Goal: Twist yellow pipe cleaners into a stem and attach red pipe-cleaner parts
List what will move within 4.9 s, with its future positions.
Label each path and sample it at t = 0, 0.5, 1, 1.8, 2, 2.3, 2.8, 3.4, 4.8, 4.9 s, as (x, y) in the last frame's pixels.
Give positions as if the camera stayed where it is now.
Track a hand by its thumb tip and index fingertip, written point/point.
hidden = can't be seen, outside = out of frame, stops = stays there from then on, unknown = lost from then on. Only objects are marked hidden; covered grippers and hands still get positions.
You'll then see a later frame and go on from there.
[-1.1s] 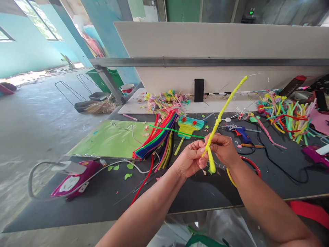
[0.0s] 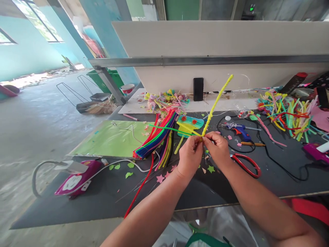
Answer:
yellow pipe-cleaner stem with thin wire: (212, 113) (197, 107) (210, 110) (228, 108) (231, 107) (225, 106) (224, 103) (222, 101) (192, 105) (188, 107)
left hand: (202, 144)/(202, 140) (200, 141)/(201, 141) (204, 148)/(201, 146) (207, 152)/(204, 151) (207, 153)/(205, 151) (206, 152)/(205, 149) (206, 151)/(205, 148) (207, 150)/(205, 149) (195, 135)/(192, 135) (194, 135)/(193, 135)
right hand: (203, 138)/(203, 141) (204, 137)/(201, 136) (205, 146)/(205, 143) (208, 152)/(210, 149) (210, 146)/(209, 148) (208, 148)/(207, 147) (208, 149)/(209, 147) (208, 148)/(208, 146) (206, 139)/(201, 141) (201, 140)/(199, 142)

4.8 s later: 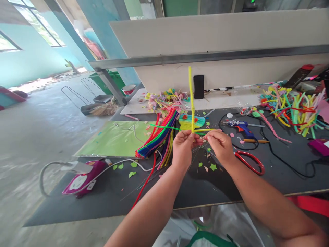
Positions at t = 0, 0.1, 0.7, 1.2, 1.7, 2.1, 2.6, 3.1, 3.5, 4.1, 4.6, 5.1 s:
yellow pipe-cleaner stem with thin wire: (192, 103) (188, 105) (205, 117) (213, 109) (212, 114) (203, 108) (209, 111) (208, 113) (213, 113) (213, 105) (212, 108) (196, 109)
left hand: (196, 134)/(193, 133) (195, 133)/(194, 134) (203, 139)/(204, 139) (204, 144)/(202, 140) (202, 138)/(205, 140) (202, 139)/(202, 140) (205, 143)/(203, 144) (206, 145)/(206, 146) (207, 147)/(206, 148) (206, 142)/(204, 146) (205, 143)/(203, 138) (203, 138)/(203, 139)
right hand: (207, 137)/(202, 140) (202, 138)/(200, 141) (206, 134)/(205, 137) (205, 135)/(205, 136) (206, 135)/(206, 135) (205, 138)/(203, 133) (206, 139)/(206, 138) (206, 143)/(207, 141) (208, 144)/(209, 142) (205, 139)/(206, 142) (205, 136)/(205, 138) (205, 133)/(203, 132)

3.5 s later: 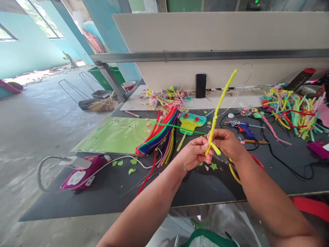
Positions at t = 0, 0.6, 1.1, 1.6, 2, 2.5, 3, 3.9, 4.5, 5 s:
yellow pipe-cleaner stem with thin wire: (216, 112) (217, 104) (216, 107) (199, 107) (203, 108) (206, 106) (208, 104) (214, 99) (219, 97) (223, 102)
left hand: (210, 146)/(208, 147) (209, 141)/(206, 145) (207, 142)/(205, 137) (205, 136)/(205, 138) (210, 139)/(209, 141) (205, 139)/(204, 141) (208, 137)/(206, 140) (211, 140)/(208, 145) (208, 141)/(206, 144) (205, 141)/(208, 143)
right hand: (210, 143)/(211, 141) (207, 138)/(208, 141) (207, 135)/(207, 137) (208, 132)/(206, 131) (207, 134)/(208, 138) (207, 135)/(207, 140) (208, 132)/(207, 135) (210, 136)/(210, 138) (208, 137)/(209, 140) (206, 137)/(208, 140)

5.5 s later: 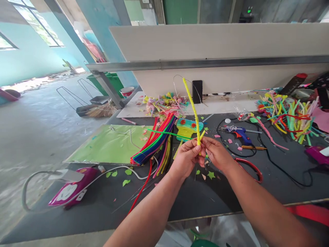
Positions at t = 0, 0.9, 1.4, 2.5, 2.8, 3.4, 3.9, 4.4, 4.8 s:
yellow pipe-cleaner stem with thin wire: (195, 113) (211, 115) (212, 116) (207, 113) (212, 112) (183, 110) (206, 113) (211, 118) (211, 114)
left hand: (201, 146)/(202, 148) (205, 156)/(207, 158) (207, 160)/(208, 164) (206, 150)/(204, 155) (206, 151)/(204, 148) (198, 143)/(196, 145) (203, 152)/(202, 153) (206, 158)/(207, 159) (208, 157)/(207, 158)
right hand: (203, 140)/(197, 142) (208, 150)/(207, 147) (208, 156)/(205, 153) (204, 146)/(207, 150) (206, 143)/(207, 147) (203, 140)/(201, 140) (205, 150)/(204, 147) (206, 154)/(207, 153) (208, 154)/(210, 153)

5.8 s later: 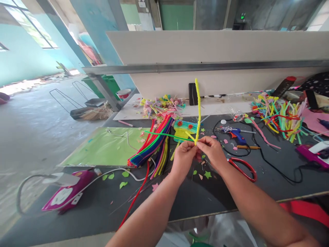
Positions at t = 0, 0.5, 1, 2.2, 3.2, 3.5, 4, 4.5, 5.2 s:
yellow pipe-cleaner stem with thin wire: (199, 113) (200, 119) (212, 121) (206, 121) (191, 115) (201, 118) (209, 115) (211, 113) (206, 116)
left hand: (199, 146)/(198, 148) (201, 157)/(203, 159) (203, 165)/(206, 168) (205, 160)/(205, 161) (197, 146)/(197, 150) (201, 157)/(204, 159) (200, 167)/(202, 172) (202, 165)/(203, 170) (200, 149)/(199, 153)
right hand: (198, 143)/(199, 145) (202, 151)/(201, 152) (205, 156)/(204, 156) (205, 155)/(205, 155) (200, 141)/(196, 141) (200, 148)/(197, 150) (205, 160)/(204, 156) (207, 162)/(204, 156) (201, 144)/(202, 147)

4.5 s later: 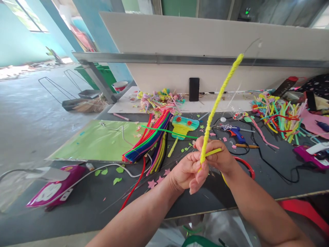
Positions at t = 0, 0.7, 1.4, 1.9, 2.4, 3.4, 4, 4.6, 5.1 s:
yellow pipe-cleaner stem with thin wire: (214, 108) (207, 111) (206, 117) (202, 110) (208, 108) (208, 106) (212, 109) (230, 120) (220, 113)
left hand: (202, 164)/(202, 169) (200, 147)/(198, 150) (199, 144)/(203, 149) (201, 147)/(198, 150) (195, 148)/(195, 153) (198, 146)/(197, 148) (197, 145)/(195, 147) (193, 149)/(197, 151) (198, 143)/(200, 149)
right hand: (207, 160)/(204, 154) (201, 141)/(202, 144) (202, 140)/(203, 141) (200, 142)/(201, 144) (199, 141)/(199, 146) (201, 142)/(198, 143) (200, 142)/(197, 144) stops

